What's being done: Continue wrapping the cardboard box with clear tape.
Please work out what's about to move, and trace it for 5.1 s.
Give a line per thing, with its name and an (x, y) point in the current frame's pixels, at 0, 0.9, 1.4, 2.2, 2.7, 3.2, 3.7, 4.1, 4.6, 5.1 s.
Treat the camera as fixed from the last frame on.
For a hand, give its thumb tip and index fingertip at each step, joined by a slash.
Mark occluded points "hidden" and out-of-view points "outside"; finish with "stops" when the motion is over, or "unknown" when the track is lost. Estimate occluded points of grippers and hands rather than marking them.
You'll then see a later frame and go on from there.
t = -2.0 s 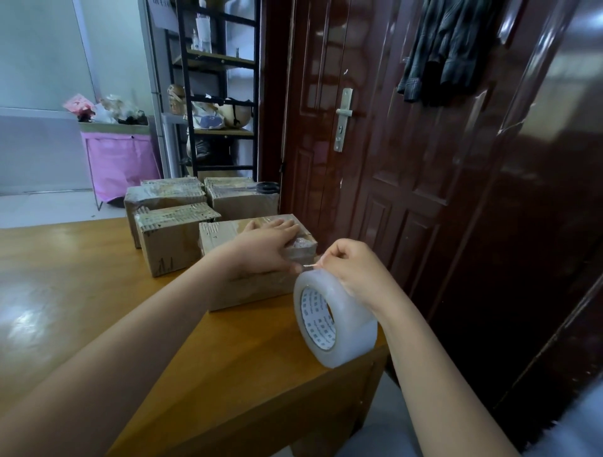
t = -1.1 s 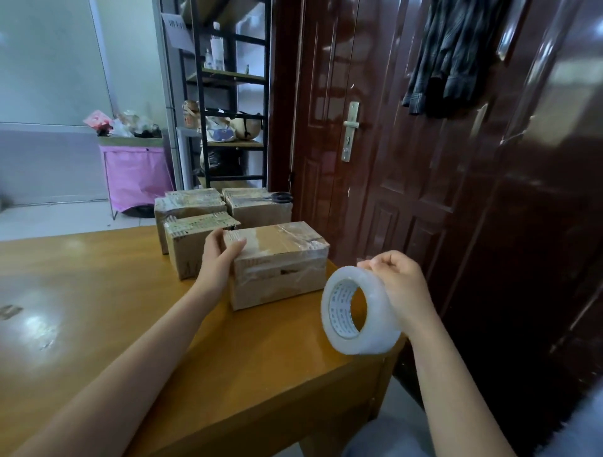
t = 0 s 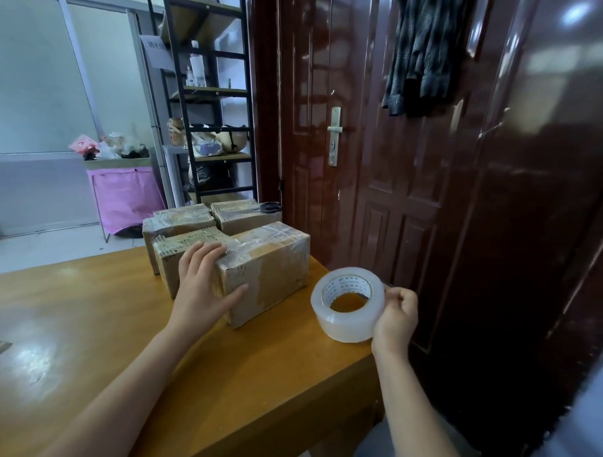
roll of clear packing tape: (348, 303) (349, 303) (351, 306) (378, 304) (428, 286) (453, 265) (458, 269) (397, 241) (376, 202) (427, 278)
tape-covered plain cardboard box: (264, 272) (275, 280) (275, 280) (281, 283) (332, 300) (339, 305) stops
left hand: (247, 285)/(225, 247) (250, 288)/(234, 252) (237, 271)/(236, 249) (265, 293)/(253, 272) (315, 307)/(309, 284) (426, 210)/(405, 231) (410, 204)/(402, 221) (349, 193)/(346, 208) (325, 217)/(332, 226) (262, 245)/(264, 260)
right hand: (394, 293)/(386, 288) (394, 291)/(387, 286) (392, 293)/(385, 288) (393, 255)/(391, 263) (393, 227)/(399, 234) (405, 203)/(409, 216) (402, 195)/(404, 202) (386, 218)/(401, 145) (407, 206)/(421, 155) (457, 269)/(404, 231)

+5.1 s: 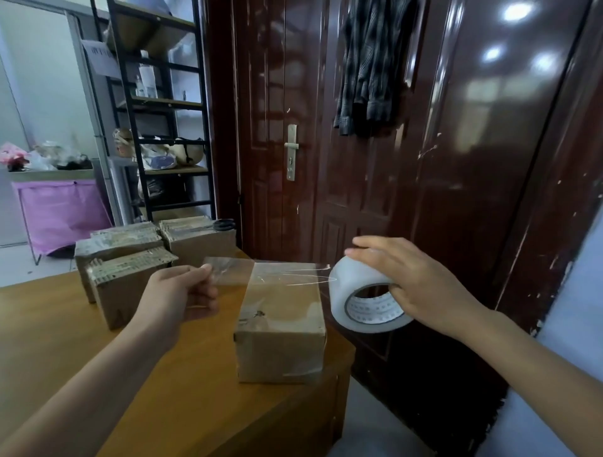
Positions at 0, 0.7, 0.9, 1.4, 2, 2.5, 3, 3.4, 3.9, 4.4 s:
roll of clear packing tape: (371, 293) (370, 316) (367, 326) (365, 321) (299, 262) (257, 257) (336, 274) (387, 336) (386, 339) (388, 341)
tape-covered plain cardboard box: (281, 323) (281, 323) (281, 323) (281, 323) (274, 325) (258, 319) (261, 310) (272, 309) (275, 310) (278, 312)
left hand: (210, 268)/(211, 283) (202, 309)/(206, 327) (216, 323)/(217, 338) (233, 329)/(231, 316) (300, 304)/(287, 249) (257, 306)/(253, 272) (254, 309)/(251, 270) (256, 313)/(260, 270) (267, 307)/(269, 293) (314, 325)/(324, 285)
right hand: (399, 283)/(348, 250) (389, 296)/(358, 274) (388, 311)/(353, 288) (383, 300)/(347, 285) (283, 231)/(256, 228) (265, 250)/(257, 210) (361, 258)/(301, 243) (400, 317)/(339, 310) (392, 312)/(332, 317) (394, 308)/(333, 313)

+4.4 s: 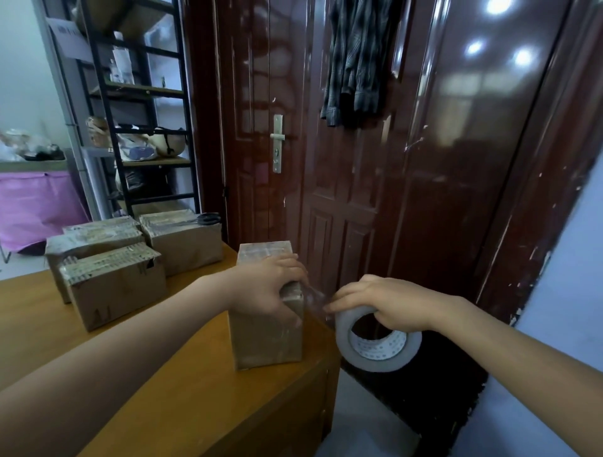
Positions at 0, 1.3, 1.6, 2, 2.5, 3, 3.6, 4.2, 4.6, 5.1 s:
roll of clear packing tape: (378, 335) (308, 259) (383, 315) (391, 323) (312, 293) (292, 306) (298, 291) (222, 270) (288, 270) (369, 333)
tape-covered plain cardboard box: (267, 309) (257, 304) (255, 304) (255, 304) (217, 298) (210, 310) (224, 311) (243, 328) (244, 318) (246, 313)
left hand: (303, 321)/(314, 279) (237, 308)/(234, 261) (237, 307)/(242, 269) (240, 307)/(246, 278) (174, 330)/(185, 311) (221, 280)/(222, 225) (249, 313)/(264, 280) (215, 326)/(222, 284) (217, 326)/(227, 280) (219, 327)/(231, 280)
right hand: (384, 301)/(323, 307) (334, 258)/(293, 224) (398, 298)/(337, 293) (401, 307)/(344, 306) (317, 269)/(257, 276) (293, 281)/(237, 285) (317, 280)/(274, 247) (235, 275)/(223, 223) (312, 262)/(263, 227) (375, 303)/(311, 301)

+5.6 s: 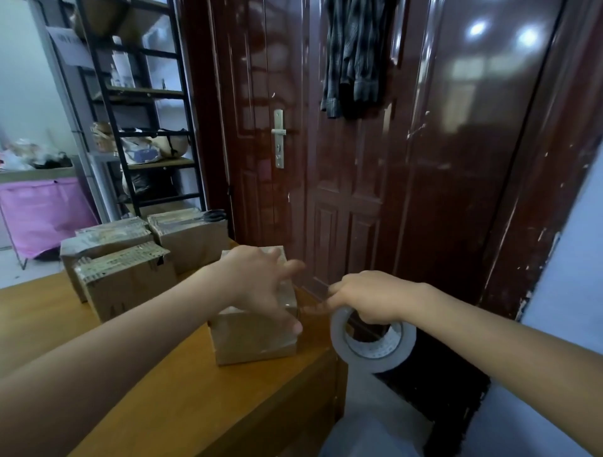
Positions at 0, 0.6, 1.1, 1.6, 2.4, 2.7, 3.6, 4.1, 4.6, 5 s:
roll of clear packing tape: (373, 335) (334, 260) (293, 245) (363, 296) (387, 318) (400, 276) (324, 300) (327, 297) (247, 240) (241, 239)
tape-covered plain cardboard box: (253, 316) (261, 290) (238, 299) (236, 298) (244, 304) (258, 291) (231, 303) (239, 305) (231, 302) (223, 302)
left hand: (298, 325)/(295, 262) (273, 289)/(257, 246) (233, 303)/(225, 257) (228, 300)/(227, 262) (269, 314)/(276, 245) (271, 307)/(276, 244) (224, 309)/(232, 251) (277, 311)/(279, 262) (219, 292)/(213, 259) (209, 290)/(208, 257)
right hand: (358, 296)/(304, 304) (326, 225)/(260, 221) (305, 246)/(316, 204) (385, 282)/(332, 261) (393, 292)/(344, 280) (406, 247)/(348, 240) (321, 277)/(271, 273) (349, 286)/(304, 259) (265, 221)/(246, 189) (260, 236)/(253, 196)

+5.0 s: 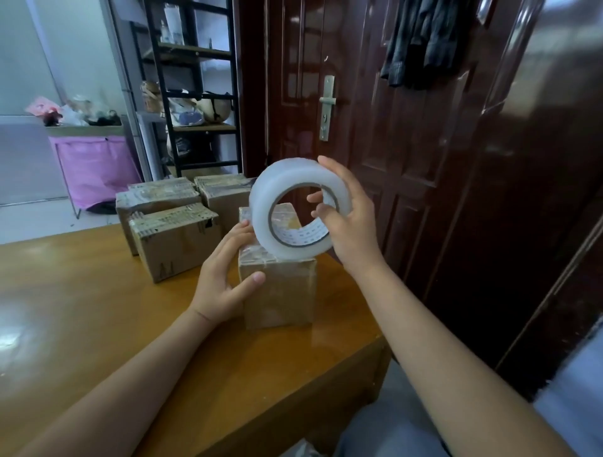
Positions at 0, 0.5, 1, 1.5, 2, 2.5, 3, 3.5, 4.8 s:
roll of clear packing tape: (300, 209) (420, 284) (424, 287) (441, 278) (394, 292) (384, 296) (382, 289) (382, 288) (324, 214)
tape-covered plain cardboard box: (277, 273) (283, 265) (288, 269) (297, 270) (303, 276) (298, 282) (303, 283) (301, 290) (306, 278)
left hand: (264, 259)/(264, 224) (272, 265)/(271, 237) (303, 272)/(282, 247) (320, 283)/(330, 225) (295, 304)/(276, 243) (297, 315)/(310, 249) (335, 312)/(350, 260) (344, 297)/(355, 240) (296, 265)/(297, 230)
right hand: (319, 208)/(320, 162) (433, 266)/(378, 244) (430, 260)/(373, 242) (450, 250)/(388, 233) (391, 255)/(332, 243) (377, 265)/(323, 249) (403, 282)/(390, 234) (402, 282)/(395, 239) (338, 227)/(348, 170)

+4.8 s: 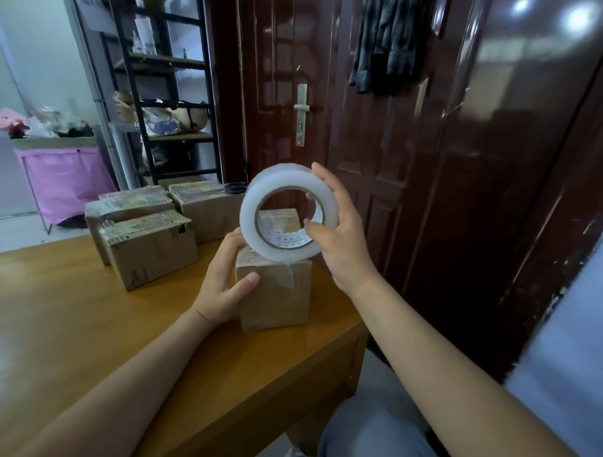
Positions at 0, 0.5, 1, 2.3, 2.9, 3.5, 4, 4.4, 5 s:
roll of clear packing tape: (289, 213) (418, 276) (413, 295) (356, 285) (359, 289) (358, 291) (358, 293) (363, 293) (326, 211)
tape-covered plain cardboard box: (274, 274) (276, 268) (274, 269) (268, 275) (270, 276) (275, 277) (276, 280) (278, 282) (292, 276)
left hand: (263, 262)/(265, 230) (262, 266)/(265, 239) (274, 269)/(272, 251) (259, 289)/(240, 251) (262, 286)/(263, 253) (277, 277)/(313, 245) (334, 290)/(315, 245) (316, 302)/(325, 246) (304, 261)/(293, 214)
right hand: (304, 225)/(308, 170) (430, 255)/(362, 249) (421, 265)/(364, 248) (360, 257)/(303, 249) (364, 267)/(310, 250) (362, 265)/(313, 253) (360, 266)/(315, 255) (374, 273)/(321, 248) (330, 185)/(323, 151)

